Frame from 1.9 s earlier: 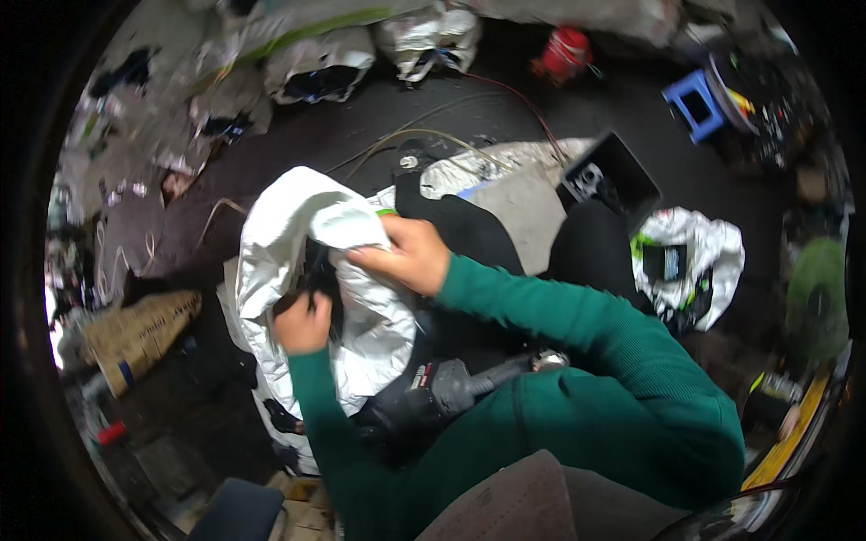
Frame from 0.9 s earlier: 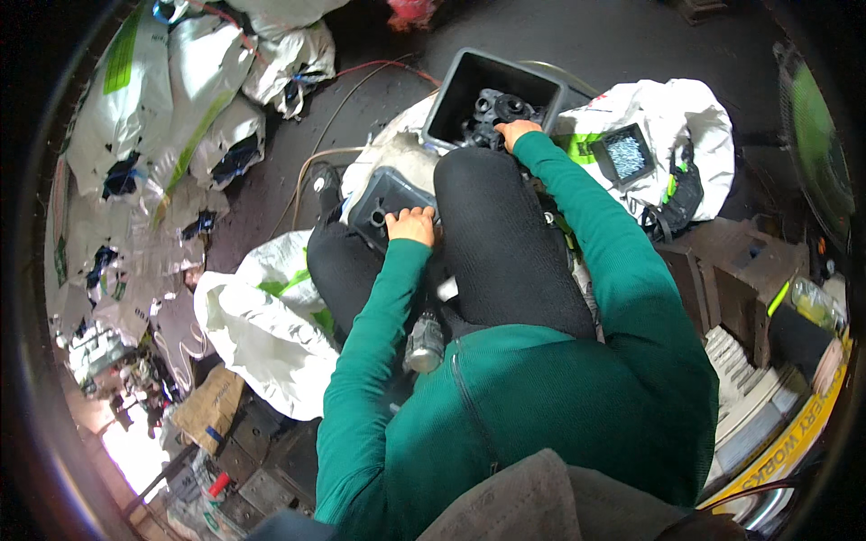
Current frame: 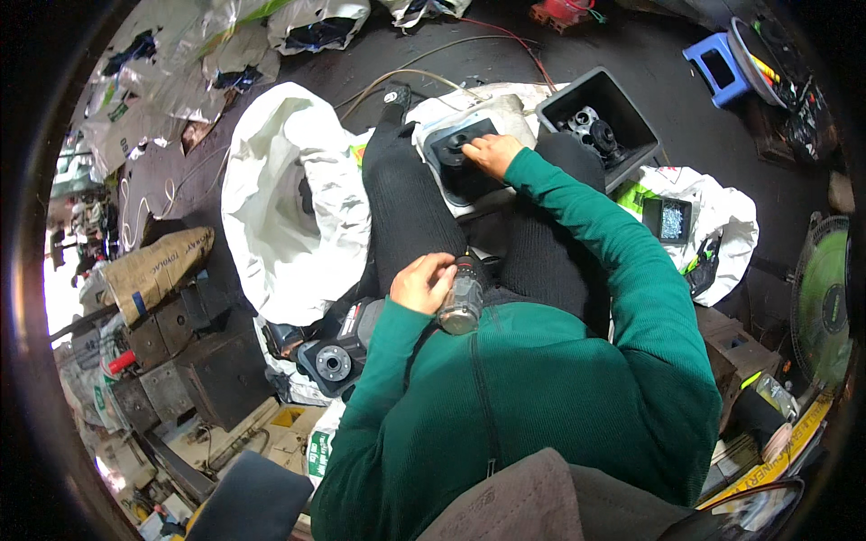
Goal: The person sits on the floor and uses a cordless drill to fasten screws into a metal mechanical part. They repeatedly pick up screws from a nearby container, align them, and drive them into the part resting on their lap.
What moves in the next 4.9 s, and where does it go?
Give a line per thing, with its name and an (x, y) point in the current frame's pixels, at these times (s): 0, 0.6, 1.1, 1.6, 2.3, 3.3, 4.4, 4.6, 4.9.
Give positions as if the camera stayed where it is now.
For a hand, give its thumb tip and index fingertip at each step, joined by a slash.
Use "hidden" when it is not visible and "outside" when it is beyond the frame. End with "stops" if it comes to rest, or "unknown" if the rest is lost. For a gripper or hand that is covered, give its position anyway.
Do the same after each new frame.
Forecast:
cordless drill: (461, 298) (464, 290) (430, 217) (388, 249) (375, 250) (399, 154) (398, 141) stops
left hand: (452, 272)/(450, 262) (445, 312)/(446, 262) (451, 262)/(422, 215) (411, 281)/(396, 248) (401, 284)/(389, 250) (421, 169)/(404, 160) (419, 160)/(407, 135) (414, 165)/(400, 146) (415, 164)/(406, 142)
right hand: (476, 157)/(469, 150) (485, 159)/(482, 144) (484, 187)/(461, 146) (490, 210)/(452, 165) (480, 184)/(461, 206) (485, 151)/(486, 159) (472, 158)/(472, 160) stops

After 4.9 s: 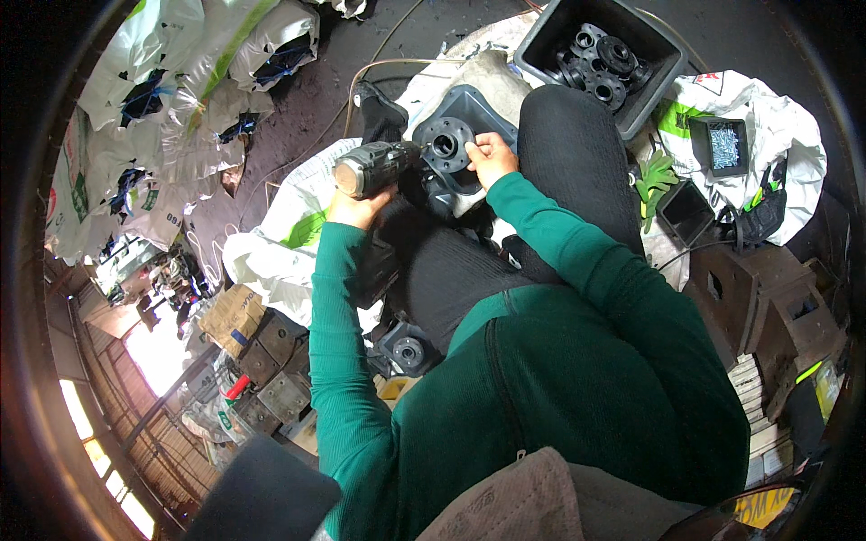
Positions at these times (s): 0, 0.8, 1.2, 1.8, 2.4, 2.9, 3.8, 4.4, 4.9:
cordless drill: (374, 168) (393, 160) (369, 213) (395, 275) (394, 273) (377, 226) (366, 206) (375, 179) (379, 163)
black square plastic base: (461, 142) (465, 142) (467, 138) (450, 155) (450, 155) (462, 142) (464, 133) (464, 125) (467, 123)
left hand: (392, 192)/(378, 171) (408, 185)/(395, 168) (397, 240)/(371, 207) (421, 306)/(399, 269) (413, 310)/(398, 272) (401, 256)/(384, 224) (388, 241)/(364, 207) (397, 209)/(376, 177) (398, 193)/(384, 166)
right hand: (466, 146)/(471, 146) (477, 147)/(485, 141) (493, 146)/(498, 127) (498, 216)/(460, 150) (498, 225)/(433, 174) (481, 111)/(480, 84) (462, 118)/(472, 129) (468, 114)/(467, 118) (465, 111)/(471, 118)

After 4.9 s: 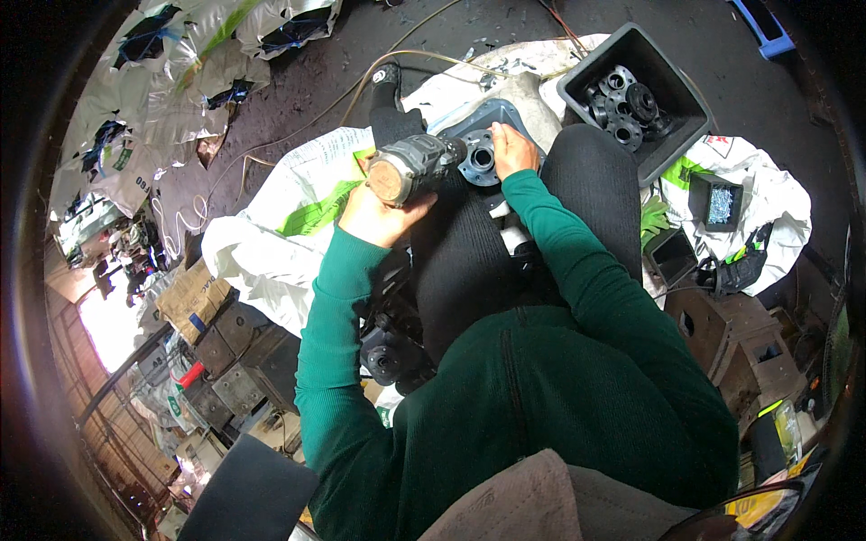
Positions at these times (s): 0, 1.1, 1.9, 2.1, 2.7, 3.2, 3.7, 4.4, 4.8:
cordless drill: (411, 168) (437, 148) (458, 301) (447, 302) (439, 310) (445, 316) (440, 307) (426, 315) (398, 309)
small silver screws: hidden hidden hidden hidden hidden hidden (723, 210) (529, 239) (490, 219)
left hand: (429, 206)/(415, 172) (441, 181)/(433, 153) (450, 304)/(444, 276) (445, 319)/(437, 291) (442, 333)/(432, 304) (447, 338)/(439, 306) (443, 328)/(437, 296) (438, 331)/(428, 303) (420, 331)/(408, 312)
right hand: (495, 127)/(496, 134) (490, 131)/(487, 137) (719, 202)/(724, 192) (700, 198)/(703, 187) (704, 193)/(705, 190) (702, 192)/(705, 190) (731, 197)/(726, 193) (545, 231)/(527, 231) (500, 217)/(484, 208)

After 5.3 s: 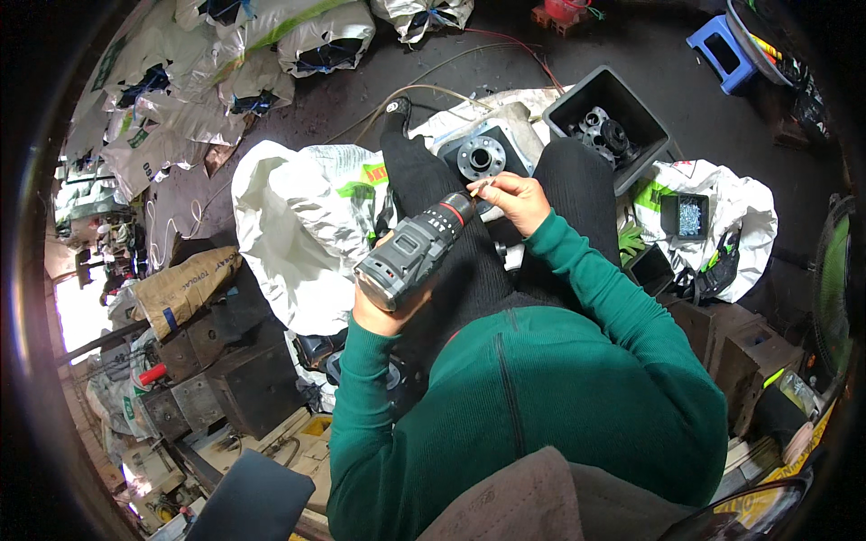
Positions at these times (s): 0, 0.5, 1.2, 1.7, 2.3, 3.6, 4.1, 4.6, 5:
cordless drill: (411, 253) (411, 253) (421, 228) (420, 206) (426, 207) (437, 262) (440, 243) (442, 193) (441, 190)
round flange with holes: (480, 158) (480, 158) (480, 158) (480, 158) (477, 168) (481, 159) (481, 159) (471, 165) (468, 170)
small silver screws: (482, 185) (481, 187) (467, 189) (483, 217) hidden (499, 213) (496, 202) hidden hidden
left hand: (425, 277)/(419, 245) (427, 270)/(426, 240) (436, 234)/(432, 199) (437, 215)/(431, 191) (445, 210)/(440, 189) (461, 276)/(464, 235) (458, 252)/(467, 209) (462, 201)/(457, 176) (457, 195)/(454, 163)
right hand: (483, 190)/(474, 185) (492, 176)/(473, 180) (473, 182)/(455, 185) (484, 193)/(483, 199) (485, 185)/(482, 194) (503, 203)/(503, 174) (501, 190)/(503, 182) (484, 181)/(484, 184) (478, 185)/(475, 188)

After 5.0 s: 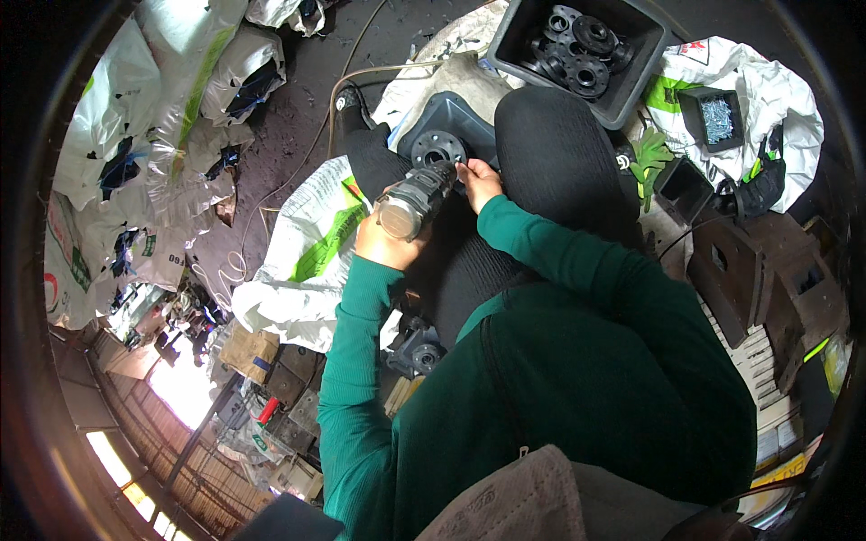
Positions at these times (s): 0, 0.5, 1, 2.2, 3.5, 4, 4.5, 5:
cordless drill: (415, 199) (421, 188) (493, 304) (470, 317) stops
black square plastic base: (448, 139) (449, 138) (444, 115) hidden hidden hidden hidden hidden
round flange with holes: (437, 154) (438, 151) (445, 119) hidden hidden hidden hidden hidden
white woven sack: (303, 264) (303, 264) (303, 264) (303, 264) (391, 200) (326, 280) stops
black square plastic base: hidden hidden hidden hidden hidden (317, 356) (442, 138) (453, 135)
round flange with holes: hidden hidden hidden hidden hidden hidden (608, 59) (591, 33)
left hand: (422, 226)/(404, 192) (431, 215)/(416, 191) (483, 331)/(470, 294) (340, 240)/(338, 233) (378, 227)/(377, 229) (311, 390)/(309, 383) (371, 124)/(378, 129) (415, 139)/(387, 129)
right hand: (456, 164)/(456, 164) (458, 169)/(456, 165) (461, 132)/(467, 120) (377, 282)/(377, 280) (507, 199)/(508, 196) (477, 220)/(475, 212) (591, 92)/(585, 79) (593, 46)/(599, 35)

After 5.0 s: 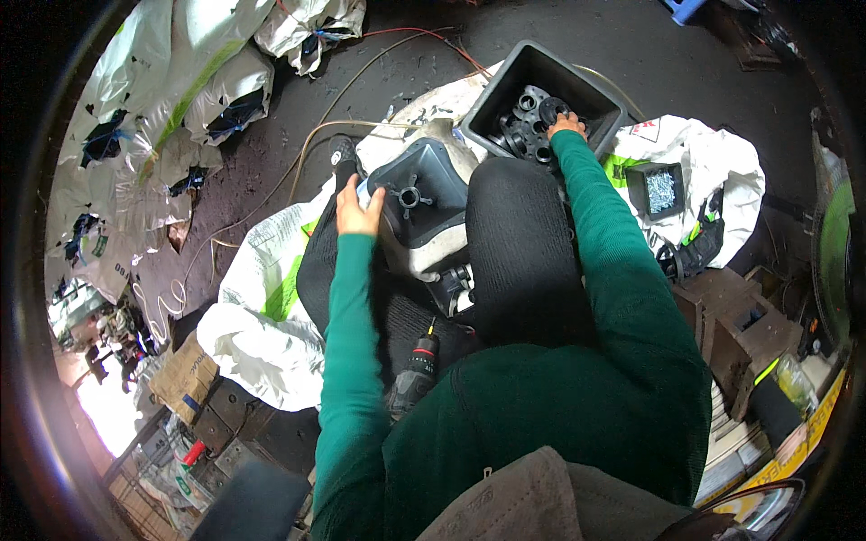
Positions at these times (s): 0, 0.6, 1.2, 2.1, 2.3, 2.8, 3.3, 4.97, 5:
cordless drill: (414, 379) (423, 372) (412, 356) (407, 367) (411, 367) (413, 369) (413, 370) (411, 365) (407, 365)
round flange with holes: (553, 114) (410, 183) (387, 181) (401, 193) stops
left hand: (381, 194)/(356, 181) (410, 391)/(404, 364) (412, 382)/(397, 352) (402, 385)/(391, 363) stops
right hand: (553, 126)/(560, 116) (429, 191)/(428, 181) (390, 193)/(392, 187) (651, 192)/(658, 186) (642, 201)/(657, 184) (641, 194)/(657, 181) (643, 194)/(654, 184) (674, 177)/(672, 170) (677, 175)/(674, 168)

